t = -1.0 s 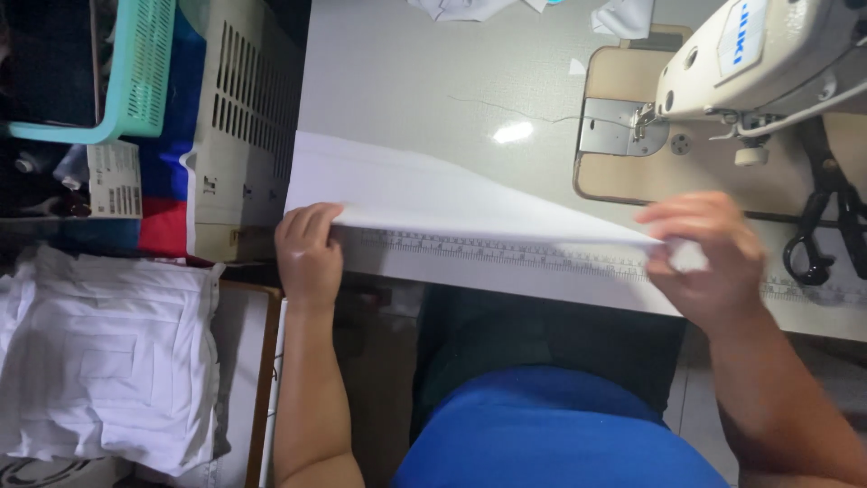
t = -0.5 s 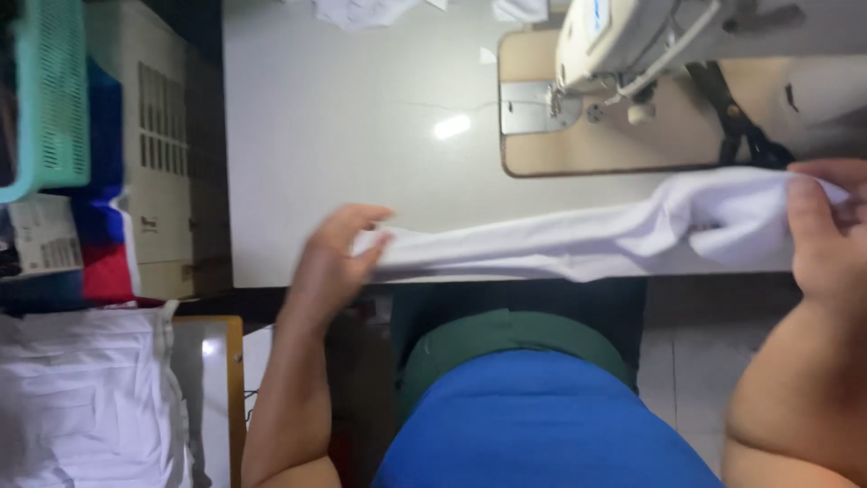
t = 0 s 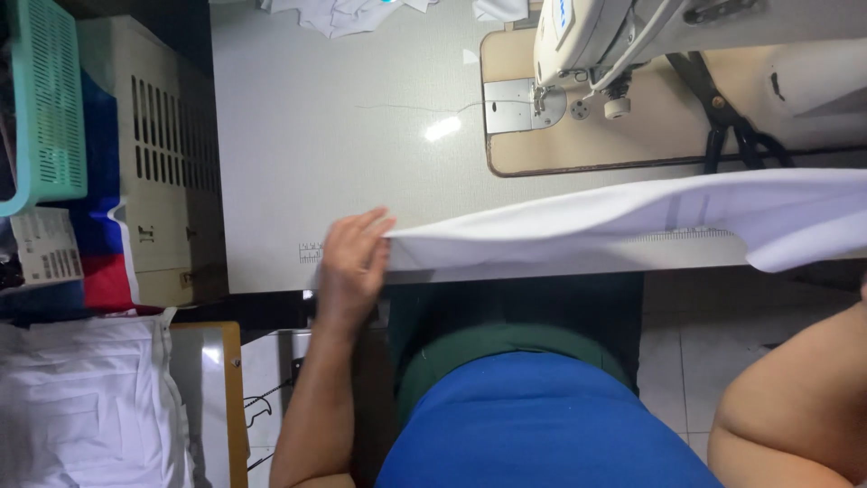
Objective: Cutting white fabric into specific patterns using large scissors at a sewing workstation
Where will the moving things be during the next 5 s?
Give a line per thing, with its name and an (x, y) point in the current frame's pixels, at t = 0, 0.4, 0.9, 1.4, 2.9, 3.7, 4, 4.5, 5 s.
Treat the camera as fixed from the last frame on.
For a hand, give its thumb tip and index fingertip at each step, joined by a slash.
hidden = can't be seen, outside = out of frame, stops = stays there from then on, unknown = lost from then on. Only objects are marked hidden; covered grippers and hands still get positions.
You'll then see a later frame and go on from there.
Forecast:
long white fabric strip: (643, 217) (438, 144) (477, 193) (455, 198) (448, 189) stops
large black scissors: (722, 114) (722, 114) (722, 114) (719, 125) (532, 361) (452, 323) (446, 324) (442, 312) (431, 272)
left hand: (386, 238)/(395, 223) (122, 150)/(141, 126) (282, 255)/(308, 235) (245, 262)/(239, 239) (426, 251)/(420, 252) (423, 263)/(418, 258) stops
right hand: (848, 171)/(833, 161) (740, 136)/(730, 135) (765, 193)/(733, 170) (727, 175)/(753, 148) (608, 403)/(564, 399) (459, 345)/(450, 359) (443, 347)/(446, 361) (441, 334)/(442, 347) (426, 297)/(431, 313)

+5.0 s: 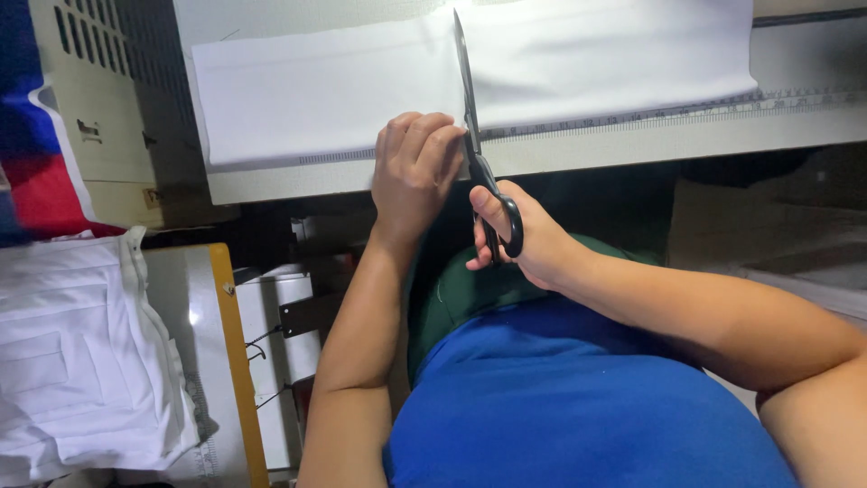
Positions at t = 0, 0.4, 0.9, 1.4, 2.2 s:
long white fabric strip: (474, 70) (475, 73) (600, 60) stops
short white fabric piece: hidden hidden (330, 75) (298, 13) outside
large black scissors: (478, 153) (476, 138) (532, 134) (692, 166) outside
left hand: (459, 142)/(459, 135) (458, 138)/(459, 131) (456, 123)/(451, 111) (367, 12)/outside outside
right hand: (472, 186)/(472, 212) (474, 170)/(474, 199) (540, 198)/(555, 203) (703, 240)/(713, 214) (795, 80)/(853, 66)

